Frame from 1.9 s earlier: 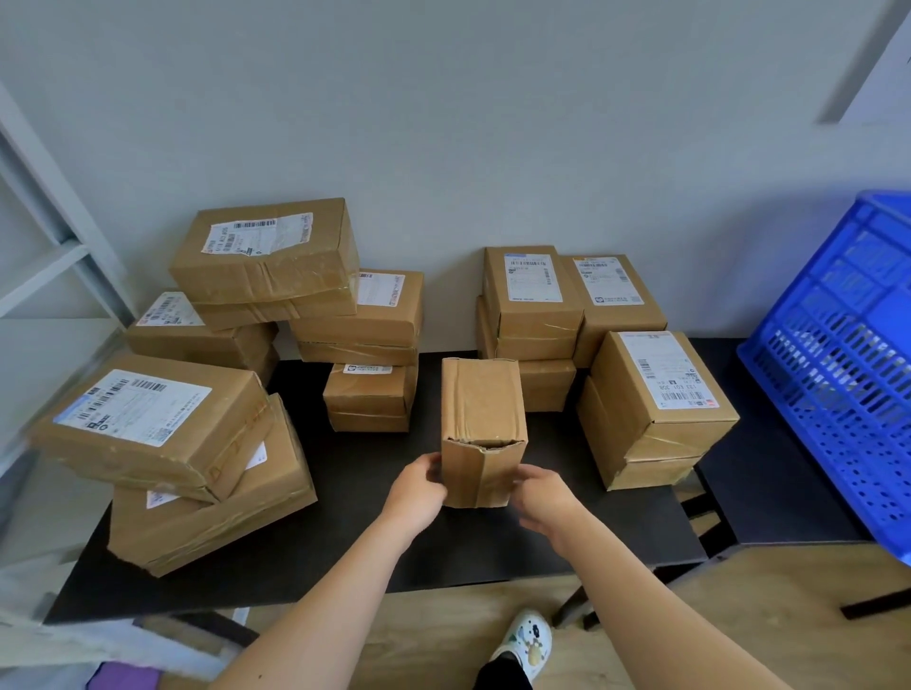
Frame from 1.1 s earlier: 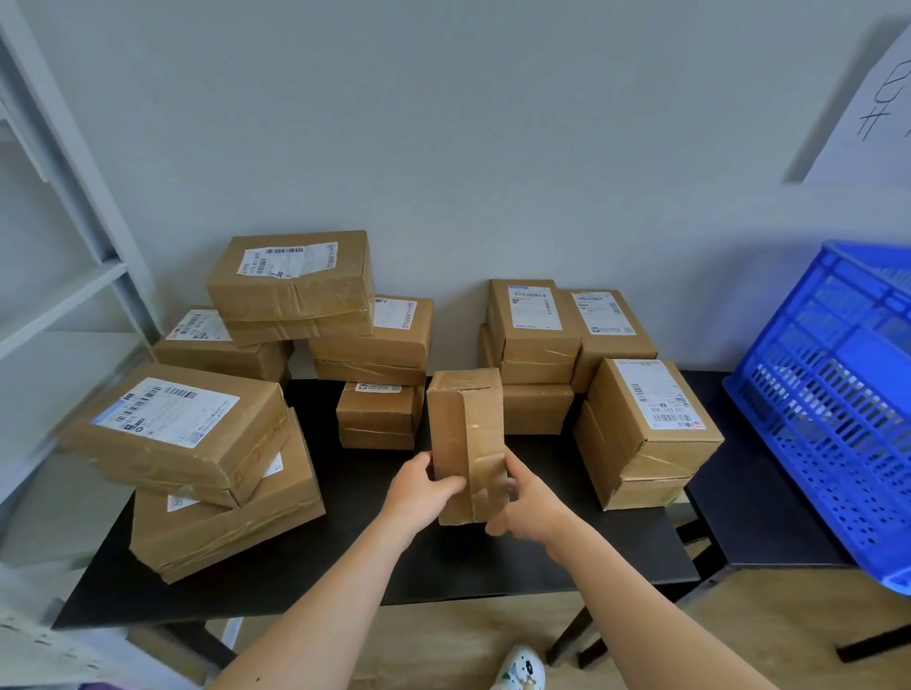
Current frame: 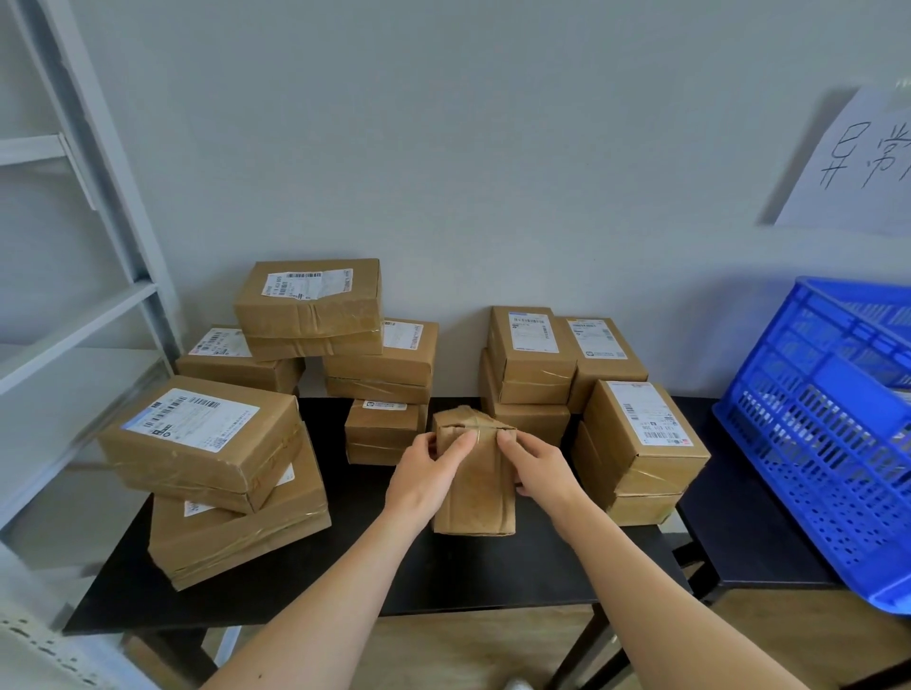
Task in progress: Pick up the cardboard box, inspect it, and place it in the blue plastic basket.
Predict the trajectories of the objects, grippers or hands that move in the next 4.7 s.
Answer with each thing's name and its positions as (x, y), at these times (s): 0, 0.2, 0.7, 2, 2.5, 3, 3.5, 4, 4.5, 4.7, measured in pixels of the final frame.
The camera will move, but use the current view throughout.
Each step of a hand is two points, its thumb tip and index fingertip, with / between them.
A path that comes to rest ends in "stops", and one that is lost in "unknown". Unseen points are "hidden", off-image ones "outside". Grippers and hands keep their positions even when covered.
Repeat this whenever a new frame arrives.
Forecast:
small cardboard box with shipping label: (474, 472) (472, 474) (470, 475) (446, 465) (420, 462) (443, 410) (514, 348) (752, 335) outside outside
left hand: (472, 428)/(441, 430) (472, 431)/(441, 434) (467, 437)/(435, 436) (421, 419)/(412, 426) (425, 424)/(366, 417) (411, 394)/(366, 383) (474, 365)/(411, 354) (716, 319)/(683, 316) outside outside
right hand: (498, 429)/(500, 424) (501, 422)/(497, 432) (482, 443)/(486, 446) (493, 432)/(477, 439) (461, 482)/(441, 459) (465, 437)/(464, 501) (524, 361)/(524, 370) (750, 344)/(729, 344) outside outside

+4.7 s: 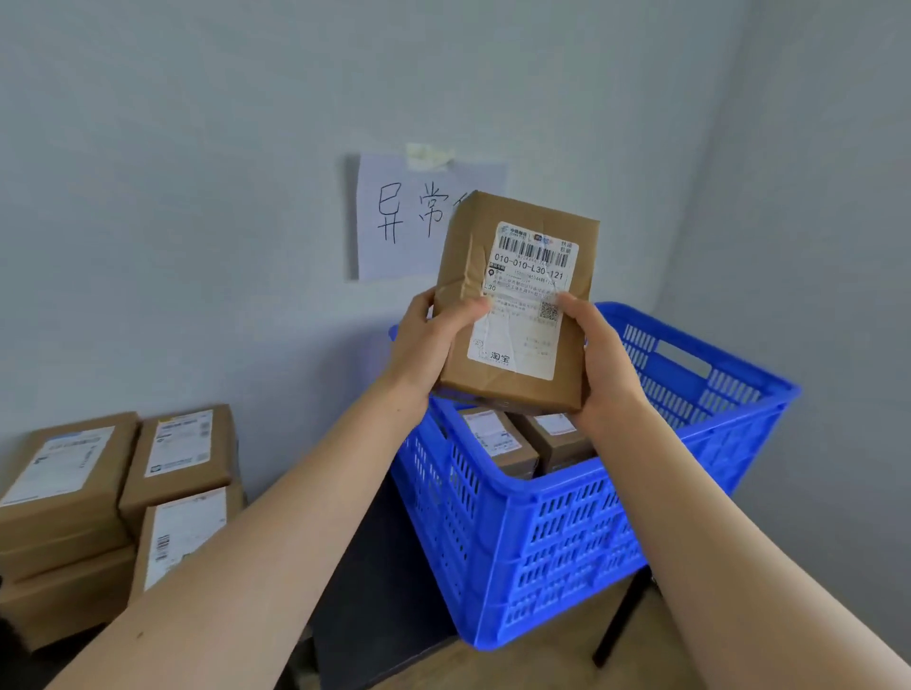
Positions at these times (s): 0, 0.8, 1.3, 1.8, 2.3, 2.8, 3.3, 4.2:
small cardboard box with shipping label: (515, 303) (593, 376) (600, 438) (600, 470) (600, 477) (600, 477) (600, 477) hidden
left hand: (486, 303)/(465, 296) (582, 381)/(558, 387) (585, 428)/(565, 437) (601, 448)/(578, 452) (593, 468)/(585, 464) (563, 380)/(555, 378) (486, 339)/(480, 333) (4, 538)/(20, 514)
right hand: (549, 302)/(535, 307) (604, 378)/(610, 377) (622, 423)/(621, 428) (621, 448)/(629, 456) (612, 438)/(609, 435) (583, 381)/(580, 390) (504, 358)/(503, 364) (58, 516)/(36, 532)

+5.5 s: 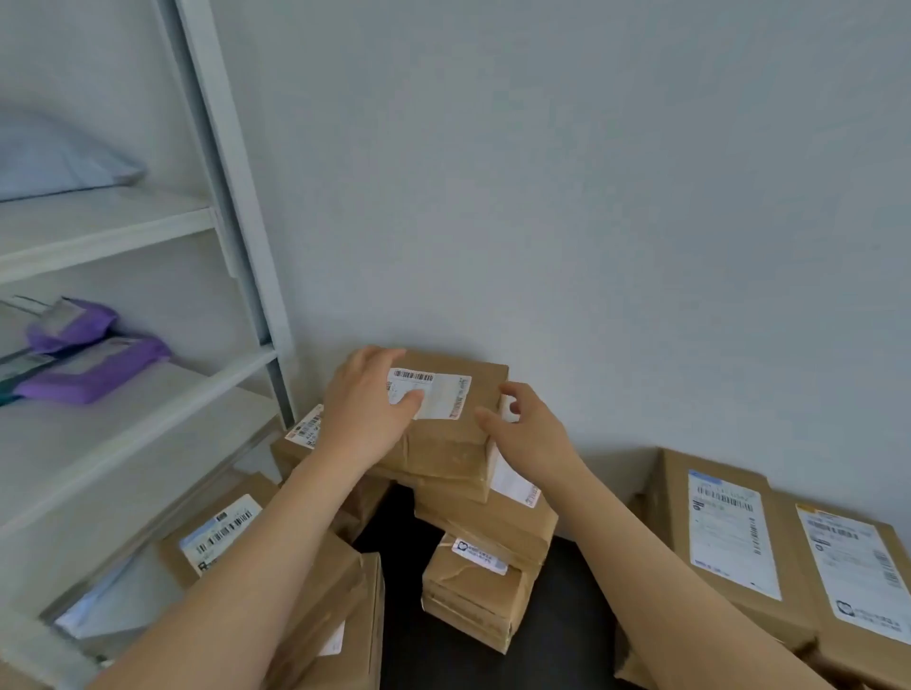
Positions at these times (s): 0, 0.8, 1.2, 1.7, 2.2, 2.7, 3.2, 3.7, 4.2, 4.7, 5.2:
larger dented cardboard box with creased label: (427, 417) (418, 403) (477, 526) outside outside outside outside outside outside outside outside
left hand: (414, 388)/(402, 346) (396, 372)/(370, 346) (441, 451)/(406, 430) (493, 663)/(449, 591) outside/(474, 637) outside/(505, 644) outside/(499, 639) outside/(473, 679) (482, 679)/(487, 688) (460, 613)/(480, 667) (518, 644)/(474, 627)
right hand: (477, 406)/(498, 378) (467, 395)/(491, 397) (538, 497)/(566, 473) outside outside outside outside outside outside outside/(617, 683) outside/(680, 657)

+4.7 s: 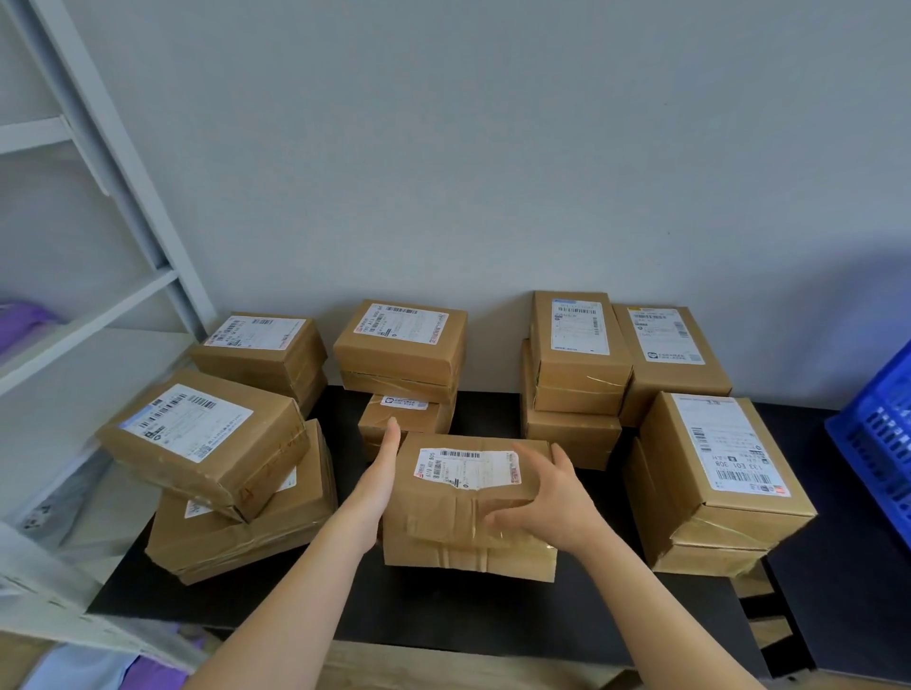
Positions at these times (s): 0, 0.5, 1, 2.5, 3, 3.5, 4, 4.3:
larger dented cardboard box with creased label: (471, 504) (479, 490) (484, 496) (488, 496) (488, 495) (489, 492) (483, 507) (491, 519)
left hand: (390, 419)/(413, 457) (434, 419)/(407, 442) (478, 469)/(410, 429) (475, 459)/(431, 413) (473, 448)/(429, 411) (472, 441)/(431, 410) (439, 412)/(427, 430) (456, 447)/(419, 450)
right hand: (480, 514)/(514, 439) (502, 436)/(553, 409) (492, 483)/(541, 426) (505, 466)/(537, 426) (508, 457)/(535, 419) (517, 510)/(543, 423) (532, 455)/(562, 435) (540, 452)/(568, 457)

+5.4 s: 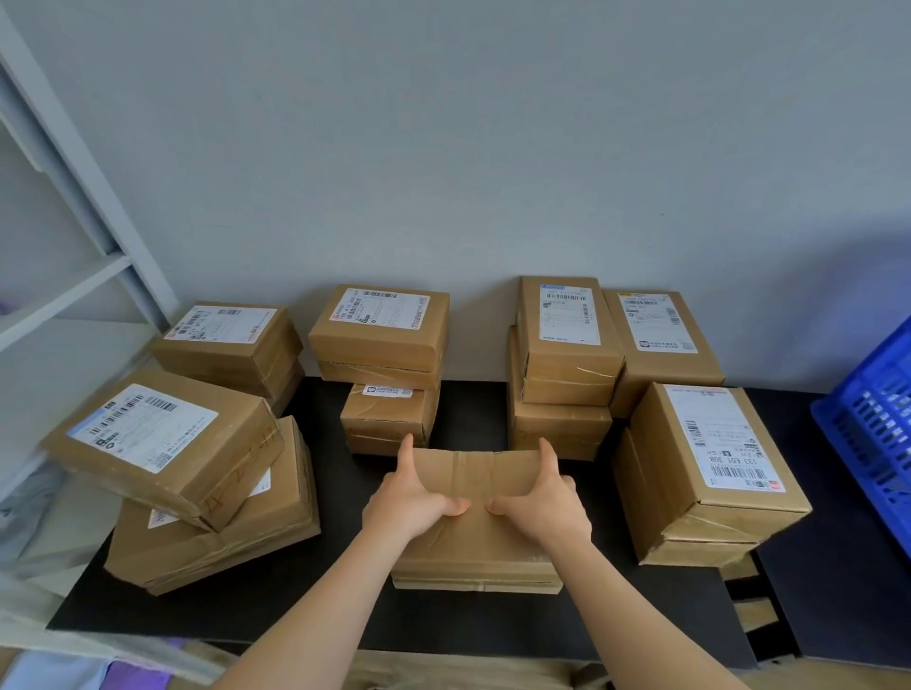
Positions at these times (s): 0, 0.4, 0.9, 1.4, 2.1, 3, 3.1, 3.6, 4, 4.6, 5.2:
left hand: (465, 500)/(404, 431) (464, 500)/(404, 432) (467, 495)/(393, 436) (462, 492)/(420, 438) (427, 484)/(411, 488) (423, 446)/(388, 439) (426, 449)/(390, 446) (449, 454)/(396, 425) (476, 471)/(418, 418) (474, 471)/(432, 432) (474, 474)/(435, 438)
right hand: (488, 498)/(545, 434) (486, 500)/(540, 435) (485, 499)/(540, 435) (485, 498)/(541, 437) (512, 501)/(568, 480) (493, 484)/(564, 430) (501, 472)/(574, 430) (509, 459)/(568, 420) (495, 480)/(544, 419) (500, 481)/(536, 429) (506, 484)/(531, 433)

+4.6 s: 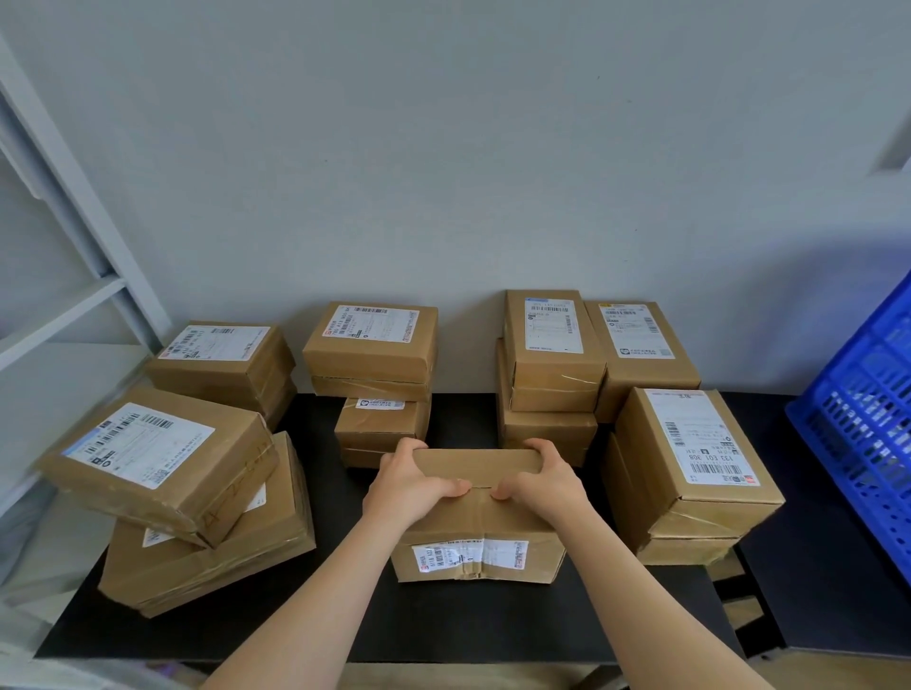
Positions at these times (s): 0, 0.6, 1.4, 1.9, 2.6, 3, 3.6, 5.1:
larger dented cardboard box with creased label: (477, 512) (478, 515) (479, 516) (468, 488) (451, 473) (454, 474) (449, 477) (404, 366)
left hand: (467, 479)/(425, 443) (467, 483)/(428, 449) (472, 539)/(466, 433) (454, 516)/(427, 411) (445, 500)/(405, 404) (444, 506)/(407, 405) (446, 502)/(400, 407) (351, 334)/(369, 367)
right hand: (492, 488)/(525, 437) (498, 491)/(521, 441) (545, 446)/(545, 453) (540, 443)/(546, 463) (479, 424)/(505, 420) (485, 443)/(509, 440) (482, 420)/(504, 424) (474, 381)/(478, 346)

